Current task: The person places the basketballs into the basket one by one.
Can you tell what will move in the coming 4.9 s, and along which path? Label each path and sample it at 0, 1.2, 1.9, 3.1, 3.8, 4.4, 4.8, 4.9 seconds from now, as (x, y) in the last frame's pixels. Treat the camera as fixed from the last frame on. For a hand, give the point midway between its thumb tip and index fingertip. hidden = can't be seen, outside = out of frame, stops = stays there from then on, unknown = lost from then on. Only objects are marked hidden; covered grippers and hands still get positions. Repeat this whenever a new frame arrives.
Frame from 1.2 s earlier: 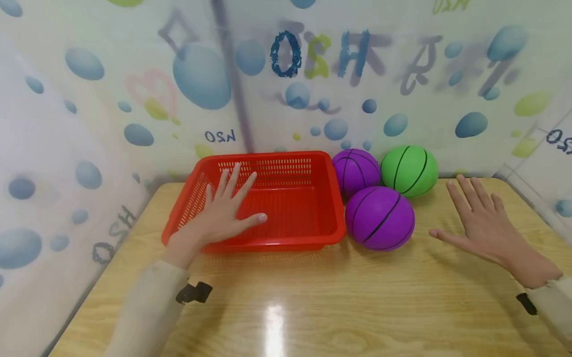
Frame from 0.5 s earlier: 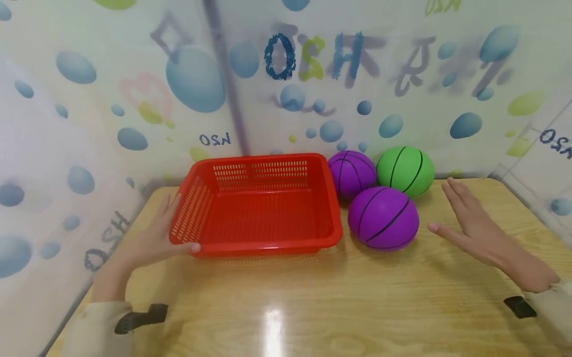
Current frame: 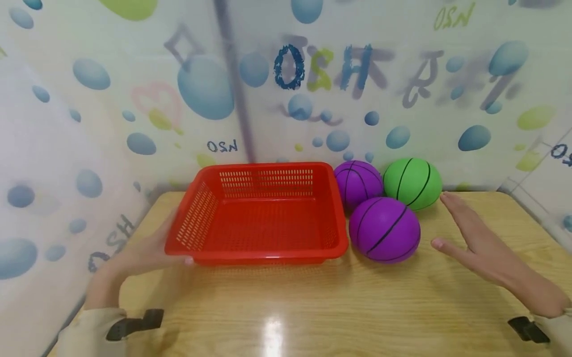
purple basketball: (384, 230) (384, 230) (380, 227) (360, 178) (301, 198) (295, 221) stops
right hand: (434, 218) (400, 218) (382, 225) (364, 172) (301, 192) (289, 216) (305, 192) (321, 181)

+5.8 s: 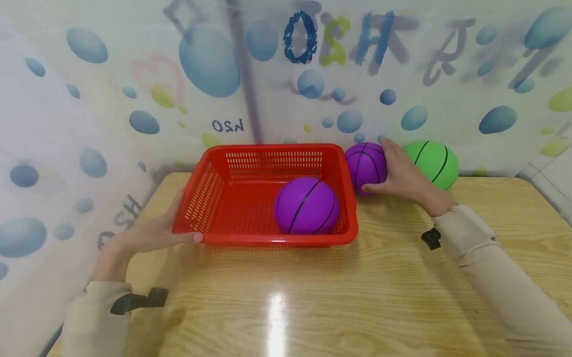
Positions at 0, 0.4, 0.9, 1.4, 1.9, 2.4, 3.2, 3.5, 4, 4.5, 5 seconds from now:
purple basketball: (367, 169) (365, 167) (364, 166) (365, 166) (374, 147) (371, 135) (268, 141) (231, 173) (232, 205) (239, 208) (242, 207)
right hand: (368, 163) (363, 167) (363, 167) (364, 166) (377, 147) (375, 132) (270, 134) (226, 165) (220, 198) (227, 200) (297, 138)

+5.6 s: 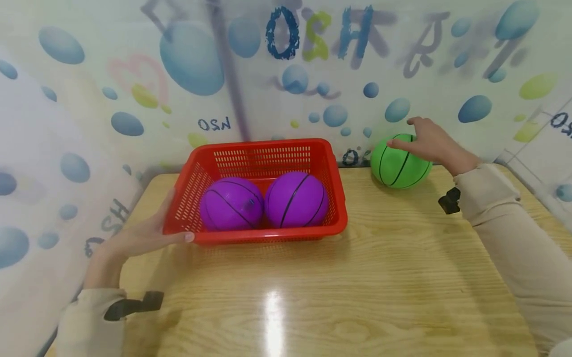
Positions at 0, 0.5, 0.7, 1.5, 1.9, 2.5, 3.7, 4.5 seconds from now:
green basketball: (401, 162) (392, 162) (392, 163) (371, 138) (330, 126) (298, 128) (260, 151) (261, 153)
right hand: (393, 131) (394, 148) (396, 152) (378, 130) (338, 116) (299, 118) (251, 141) (305, 127)

